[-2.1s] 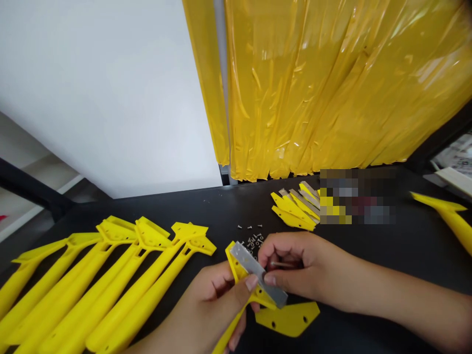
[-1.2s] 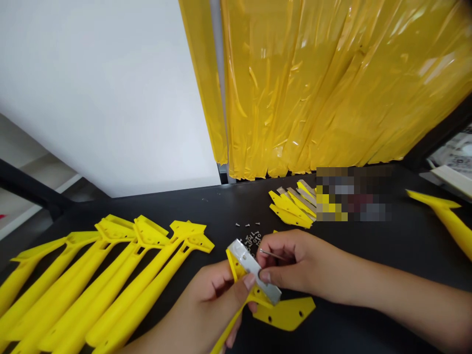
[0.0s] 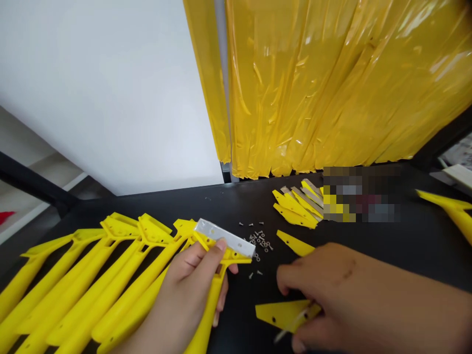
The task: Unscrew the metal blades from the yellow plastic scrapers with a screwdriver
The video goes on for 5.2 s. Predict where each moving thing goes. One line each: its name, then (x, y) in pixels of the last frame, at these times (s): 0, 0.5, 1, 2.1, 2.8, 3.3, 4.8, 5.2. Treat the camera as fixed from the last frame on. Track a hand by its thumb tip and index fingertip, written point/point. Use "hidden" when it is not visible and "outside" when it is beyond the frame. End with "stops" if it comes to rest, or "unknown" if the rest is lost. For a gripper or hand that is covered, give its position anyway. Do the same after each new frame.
yellow plastic scraper handle: (212, 300) (217, 302) (230, 318) (229, 324) (234, 326) (238, 339) (232, 327) (228, 318)
metal scraper blade: (226, 237) (233, 242) (251, 268) (245, 265) (245, 264) hidden (257, 263) (253, 257)
yellow plastic cover plate: (286, 314) (285, 313) (267, 269) (260, 273) (262, 275) (257, 281) (252, 280) (246, 272)
small screwdriver: (299, 319) (300, 330) (279, 261) (274, 260) (277, 261) (268, 262) (272, 265) (280, 266)
left hand: (232, 236)/(233, 271) (237, 239)/(237, 275) (258, 263)/(255, 302) (250, 268)/(261, 300) (255, 271)/(258, 295) (274, 305)/(264, 301) (261, 277)/(259, 288) (257, 275)/(251, 299)
right hand: (300, 347)/(291, 305) (299, 338)/(301, 332) (258, 270)/(257, 275) (252, 270)/(270, 275) (252, 282)/(284, 284) (251, 292)/(281, 281) (253, 288)/(271, 277) (251, 280)/(268, 274)

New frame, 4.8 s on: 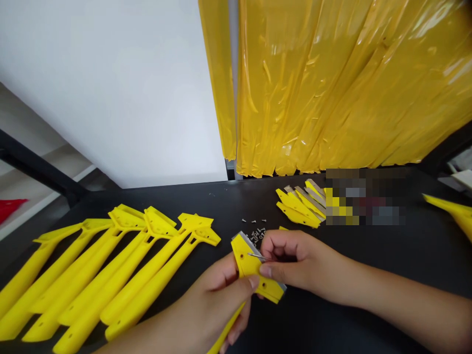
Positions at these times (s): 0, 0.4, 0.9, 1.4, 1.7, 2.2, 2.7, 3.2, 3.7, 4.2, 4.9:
yellow plastic scraper handle: (234, 317) (231, 308) (239, 308) (232, 301) (228, 299) (215, 290) (215, 291) (224, 300) (222, 301) (215, 292) (208, 281)
metal scraper blade: (260, 258) (256, 251) (269, 262) (248, 233) (242, 233) (226, 220) (228, 219) (239, 234) (238, 232) (226, 224) (212, 216)
yellow plastic cover plate: (255, 271) (250, 263) (262, 271) (246, 246) (242, 247) (225, 231) (226, 230) (238, 249) (236, 247) (225, 236) (212, 227)
small screwdriver: (274, 260) (283, 260) (289, 249) (296, 238) (294, 238) (295, 270) (279, 269) (299, 232) (300, 243) (324, 221) (299, 231)
left hand: (263, 271)/(261, 282) (259, 269)/(253, 291) (251, 296)/(254, 245) (246, 250)/(252, 268) (244, 244)/(248, 271) (232, 232)/(235, 256) (233, 232)/(234, 253) (235, 243)/(249, 277) (240, 243)/(242, 281) (234, 238)/(234, 274) (225, 227)/(225, 259)
right hand: (256, 280)/(273, 271) (254, 273)/(271, 268) (255, 294)/(268, 295) (261, 257)/(268, 261) (265, 237)/(272, 263) (274, 253)/(263, 257) (272, 259)/(269, 264) (268, 247)/(276, 253) (275, 249)/(271, 254) (297, 211)/(277, 216) (306, 224)/(294, 233)

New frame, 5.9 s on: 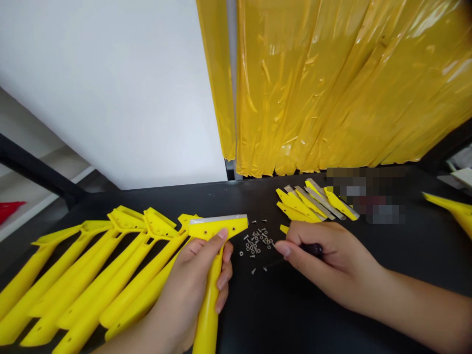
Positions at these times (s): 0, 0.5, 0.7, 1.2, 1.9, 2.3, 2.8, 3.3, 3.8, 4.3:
yellow plastic scraper handle: (212, 285) (211, 286) (211, 286) (211, 287) (215, 300) (227, 313) stops
metal scraper blade: (218, 218) (219, 219) (219, 219) (219, 220) (232, 233) (251, 250) stops
yellow plastic cover plate: (218, 229) (219, 230) (219, 230) (219, 230) (231, 244) (248, 262) stops
small screwdriver: (296, 256) (300, 259) (303, 262) (303, 264) (325, 251) (321, 250) (321, 251) (320, 255) stops
left hand: (231, 230)/(230, 262) (230, 231)/(230, 263) (229, 230)/(230, 261) (232, 230)/(231, 262) (241, 245)/(239, 274) (250, 261)/(249, 306) (251, 260)/(253, 306) (252, 261)/(250, 305) (251, 259)/(251, 301) (257, 259)/(247, 307)
right hand: (277, 248)/(306, 267) (281, 250)/(317, 271) (283, 252)/(320, 272) (283, 254)/(323, 274) (312, 226)/(325, 260) (319, 228)/(322, 257) (313, 231)/(325, 262) (312, 233)/(322, 265) (312, 230)/(323, 264) (309, 244)/(322, 269)

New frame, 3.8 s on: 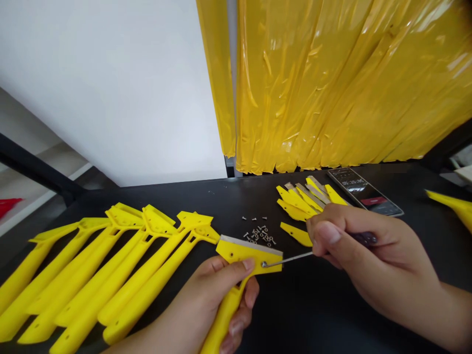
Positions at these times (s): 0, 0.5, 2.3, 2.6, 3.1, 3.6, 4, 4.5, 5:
yellow plastic scraper handle: (226, 312) (227, 311) (225, 311) (223, 304) (213, 296) stops
metal scraper blade: (251, 245) (250, 245) (237, 239) (233, 231) (226, 223) stops
yellow plastic cover plate: (249, 258) (248, 257) (237, 252) (233, 243) (225, 234) stops
small screwdriver: (322, 252) (322, 255) (306, 269) (290, 255) (279, 237) stops
small metal screw: (264, 265) (264, 263) (253, 254) (249, 245) (240, 237) stops
left hand: (251, 256)/(251, 299) (257, 256)/(246, 305) (254, 257)/(240, 303) (249, 250)/(238, 281) (242, 238)/(230, 270) (242, 239)/(230, 272) (242, 240)/(229, 272) (243, 241)/(231, 275) (242, 241)/(232, 277)
right hand: (315, 227)/(326, 262) (311, 242)/(325, 267) (304, 267)/(304, 279) (301, 259)/(295, 267) (286, 242)/(287, 245) (285, 241)/(290, 246) (285, 241)/(287, 245) (285, 243)/(290, 244) (286, 242)/(287, 241)

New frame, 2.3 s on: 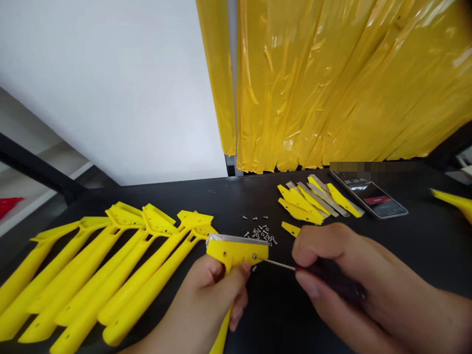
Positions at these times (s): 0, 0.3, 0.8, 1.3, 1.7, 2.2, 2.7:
yellow plastic scraper handle: (226, 313) (223, 306) (213, 298) stops
metal scraper blade: (238, 239) (234, 231) (226, 223) stops
yellow plastic cover plate: (237, 253) (233, 243) (225, 234) stops
small screwdriver: (310, 272) (293, 257) (281, 238) stops
small metal screw: (254, 257) (250, 246) (241, 237) stops
left hand: (255, 258)/(241, 305) (250, 251)/(239, 282) (243, 239)/(230, 271) (243, 239)/(230, 273) (243, 240)/(229, 272) (244, 242)/(232, 276) (243, 241)/(233, 278)
right hand: (307, 271)/(307, 283) (303, 261)/(298, 269) (288, 243)/(289, 246) (287, 242)/(292, 247) (287, 243)/(289, 246) (287, 244)/(292, 245) (288, 243)/(289, 242)

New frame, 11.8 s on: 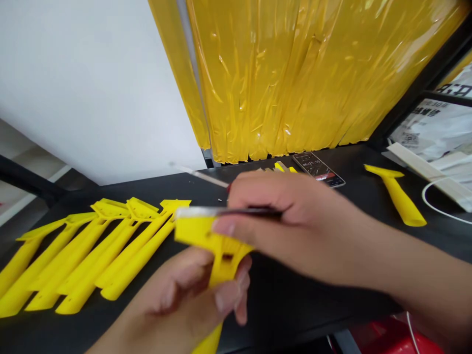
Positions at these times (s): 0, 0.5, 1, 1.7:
yellow plastic scraper handle: hidden (300, 138) (267, 171) (222, 248)
metal scraper blade: hidden (347, 86) (307, 120) (238, 186)
small screwdriver: hidden (325, 81) (305, 155) (244, 181)

